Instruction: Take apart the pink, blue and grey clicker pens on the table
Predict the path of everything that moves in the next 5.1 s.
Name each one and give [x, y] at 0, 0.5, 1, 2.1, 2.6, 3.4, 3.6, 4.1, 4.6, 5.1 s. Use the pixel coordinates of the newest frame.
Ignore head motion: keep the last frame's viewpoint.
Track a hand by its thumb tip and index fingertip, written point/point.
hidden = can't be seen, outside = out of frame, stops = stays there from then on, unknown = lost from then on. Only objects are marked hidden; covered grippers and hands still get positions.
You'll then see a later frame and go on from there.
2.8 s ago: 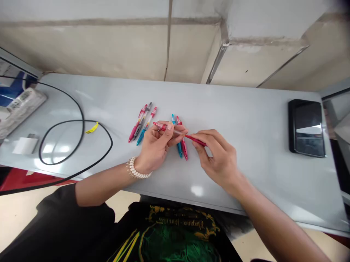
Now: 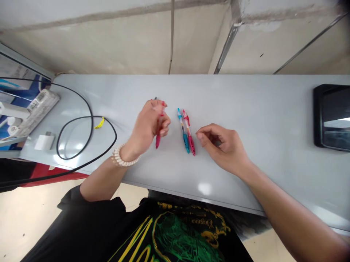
pink clicker pen: [160, 128] [164, 114] [168, 108] stops
pink clicker pen: [189, 132] [187, 129] [202, 119] [184, 122] [187, 125] [180, 118] [172, 111] [191, 127] stops
left hand: [165, 104]/[166, 109] [170, 121]/[174, 117] [194, 147]/[198, 139] [181, 117]/[176, 118] [183, 118]/[177, 119] [174, 110]/[173, 113] [168, 105]/[171, 112] [183, 117]/[178, 118] stops
right hand: [198, 135]/[197, 140] [194, 146]/[190, 147] [211, 130]/[208, 130] [201, 133]/[197, 128] [201, 134]/[197, 128] [212, 133]/[196, 127] [218, 129]/[205, 122] [208, 137]/[202, 126] [206, 135]/[209, 122] [201, 137]/[203, 126]

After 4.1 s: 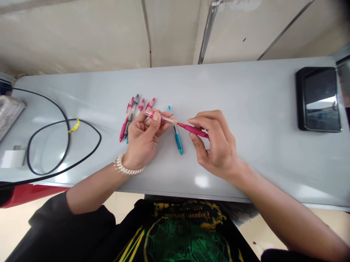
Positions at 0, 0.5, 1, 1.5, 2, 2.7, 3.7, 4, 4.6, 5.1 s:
pink clicker pen: [176, 124] [175, 124] [176, 124] [173, 125] [171, 120] [168, 120] [170, 125] [169, 127] [138, 133] [147, 124]
left hand: [165, 114]/[162, 116] [164, 115]/[161, 115] [163, 113]/[161, 114] [166, 116]/[164, 117] [160, 112]/[158, 112] [161, 112]/[159, 113] [163, 115]/[161, 114] [163, 116]/[163, 114] [125, 96]/[136, 111] [165, 122]/[146, 97]
right hand: [195, 133]/[186, 122] [193, 131]/[193, 117] [188, 134]/[187, 122] [189, 132]/[185, 125] [186, 140]/[189, 118] [191, 131]/[188, 130] [188, 134]/[185, 142] [184, 135]/[187, 151] [188, 127]/[189, 133] [178, 148]/[178, 147]

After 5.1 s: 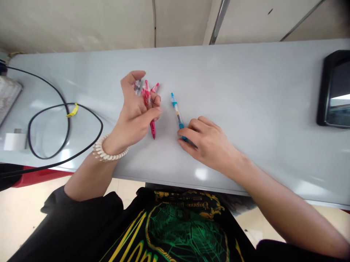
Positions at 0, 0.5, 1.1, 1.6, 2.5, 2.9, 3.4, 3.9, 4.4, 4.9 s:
pink clicker pen: [150, 110] [138, 116] [150, 93] [151, 88] stops
blue clicker pen: [179, 118] [182, 115] [188, 106] [168, 109] [172, 110] [175, 113] [173, 110] [178, 113] [169, 109] [174, 121]
left hand: [169, 109]/[149, 78] [133, 77]/[145, 89] [156, 104]/[161, 97] [168, 100]/[166, 106] [173, 100]/[167, 106] [176, 103]/[171, 109] [163, 93]/[166, 101] [172, 101]/[169, 106] [167, 96]/[165, 103] [174, 107]/[174, 109]
right hand: [181, 138]/[181, 137] [186, 133]/[184, 135] [196, 123]/[191, 115] [191, 120]/[188, 138] [192, 118]/[190, 115] [191, 126]/[178, 116] [201, 121]/[183, 119] [198, 124]/[190, 122] [197, 123]/[191, 120] [187, 125]/[186, 135]

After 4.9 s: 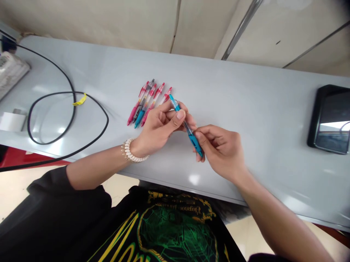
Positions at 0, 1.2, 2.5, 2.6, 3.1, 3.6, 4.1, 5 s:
blue clicker pen: [186, 125] [172, 127] [155, 111] [156, 111] [204, 122] [209, 144] [210, 125] [200, 132]
pink pen with blue grip: [145, 106] [145, 106] hidden hidden hidden hidden hidden [202, 134]
grey clicker pen: [143, 101] [143, 101] hidden hidden hidden [205, 141] hidden hidden
left hand: [189, 112]/[186, 114] [155, 91]/[162, 118] [158, 105]/[150, 91] [159, 105]/[156, 97] [224, 126]/[215, 103] [234, 163]/[237, 160] [232, 148]/[221, 128] [208, 117]/[191, 111]
right hand: [196, 131]/[193, 140] [182, 143]/[177, 138] [188, 143]/[181, 140] [188, 142]/[182, 138] [187, 142]/[196, 112] [188, 145]/[205, 121] [185, 142]/[191, 116] [199, 129]/[197, 111]

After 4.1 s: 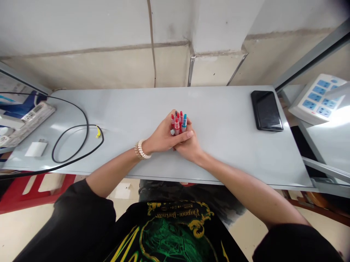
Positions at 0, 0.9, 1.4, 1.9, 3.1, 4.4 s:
blue clicker pen: [184, 125] [176, 133] [175, 131] hidden [181, 126] [181, 126]
pink pen with blue grip: hidden [182, 134] [181, 132] hidden [186, 133] [188, 128]
left hand: [194, 133]/[188, 125] [180, 120]/[171, 120] [177, 122]/[171, 114] [177, 124]/[170, 116] [185, 143]/[184, 131] [184, 154]/[184, 131]
right hand: [170, 141]/[172, 123] [179, 130]/[177, 119] [178, 130]/[177, 118] unknown

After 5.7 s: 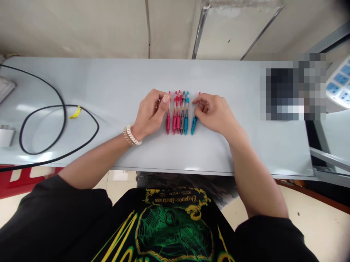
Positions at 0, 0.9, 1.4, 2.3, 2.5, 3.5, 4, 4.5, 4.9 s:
pink pen with blue grip: [196, 114] [184, 109] [157, 99] [170, 98] [170, 100] [170, 91] [171, 100] [170, 98] [168, 100]
left hand: [170, 96]/[171, 103] [177, 110]/[183, 108] [171, 102]/[161, 102] [168, 92]/[166, 96] [168, 93]/[166, 95] [156, 84]/[156, 89] [173, 95]/[163, 97] [168, 91]/[161, 96] [167, 92]/[160, 96]
right hand: [197, 110]/[193, 107] [188, 100]/[199, 90] [175, 112]/[172, 104] [180, 109]/[179, 104] [182, 107]/[181, 105] [206, 98]/[187, 97] [188, 109]/[181, 99] [186, 107]/[183, 100] [183, 111]/[177, 103]

